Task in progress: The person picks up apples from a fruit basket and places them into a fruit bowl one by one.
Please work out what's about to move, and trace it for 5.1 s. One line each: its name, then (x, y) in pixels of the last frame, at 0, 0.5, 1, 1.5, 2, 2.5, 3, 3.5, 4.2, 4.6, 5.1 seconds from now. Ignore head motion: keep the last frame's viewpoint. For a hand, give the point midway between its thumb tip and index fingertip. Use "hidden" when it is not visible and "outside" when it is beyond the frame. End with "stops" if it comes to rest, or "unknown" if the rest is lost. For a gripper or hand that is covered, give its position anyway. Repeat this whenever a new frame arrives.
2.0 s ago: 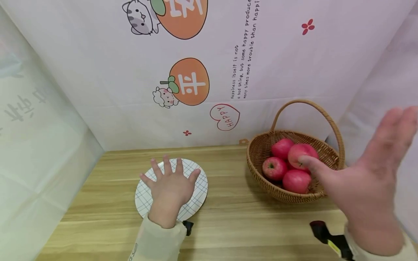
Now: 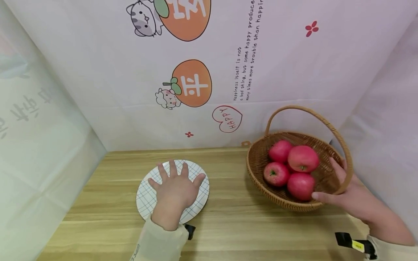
red apple with yellow top: (303, 159) (303, 159) (303, 159) (303, 159) (303, 159) (303, 159) (307, 162) (308, 163) (298, 159) (288, 157) (264, 162)
left hand: (198, 169) (211, 168) (259, 165) (296, 167) (301, 155) (309, 156) (312, 161) (313, 161) (301, 155) (290, 153) (265, 156)
right hand: (328, 174) (323, 176) (323, 178) (323, 179) stops

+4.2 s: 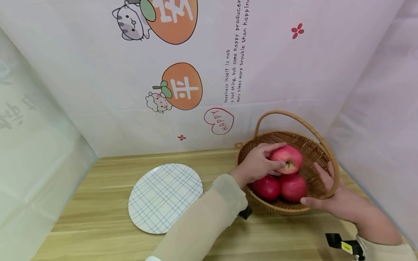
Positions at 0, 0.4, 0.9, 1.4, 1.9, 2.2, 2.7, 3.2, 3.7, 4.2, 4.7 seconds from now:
red apple with yellow top: (287, 159) (277, 158) (254, 163) (223, 166) (187, 176) (164, 174) (157, 172) stops
left hand: (292, 155) (281, 153) (256, 157) (226, 160) (188, 169) (163, 168) (156, 166) (158, 165) (158, 163) (157, 162) (154, 163)

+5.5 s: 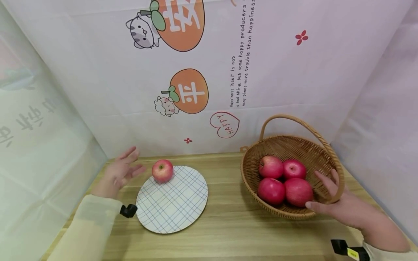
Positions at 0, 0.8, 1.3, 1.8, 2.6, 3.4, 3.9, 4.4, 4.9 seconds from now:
deep red apple: (271, 191) (271, 191) (271, 191) (271, 191) (271, 191) (272, 194) (275, 199) (276, 201) (278, 202)
left hand: (141, 150) (186, 147) (239, 161) (278, 169) (284, 178) (284, 189) (285, 195) stops

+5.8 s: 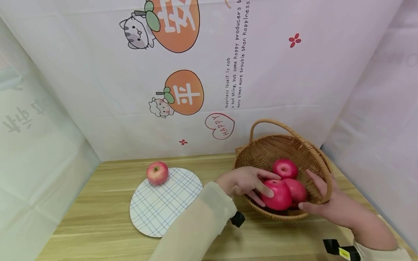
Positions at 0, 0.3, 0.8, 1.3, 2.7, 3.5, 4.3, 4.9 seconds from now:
deep red apple: (277, 195) (277, 192) (272, 190) (266, 190) (165, 200) (141, 198) stops
left hand: (281, 188) (281, 186) (275, 183) (269, 183) (169, 195) (146, 194) stops

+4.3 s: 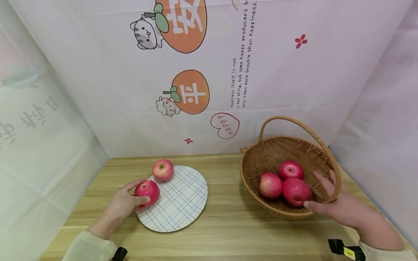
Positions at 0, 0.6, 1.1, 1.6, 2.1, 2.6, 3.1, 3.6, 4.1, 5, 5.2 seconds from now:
left hand: (152, 190) (154, 189) (151, 187) (151, 187) (144, 183) (155, 174) (197, 174) (237, 173) (262, 175) (274, 180) (274, 182)

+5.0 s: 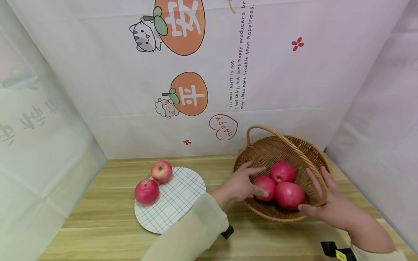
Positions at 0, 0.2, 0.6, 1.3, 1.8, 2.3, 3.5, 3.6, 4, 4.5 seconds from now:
red apple with pale patch: (265, 188) (265, 188) (263, 189) (263, 189) (264, 190) (263, 190) (258, 182) (257, 182) (257, 182) (250, 181)
left hand: (272, 181) (272, 183) (273, 183) (274, 185) (275, 188) (274, 188) (266, 179) (266, 178) (265, 178) (258, 177)

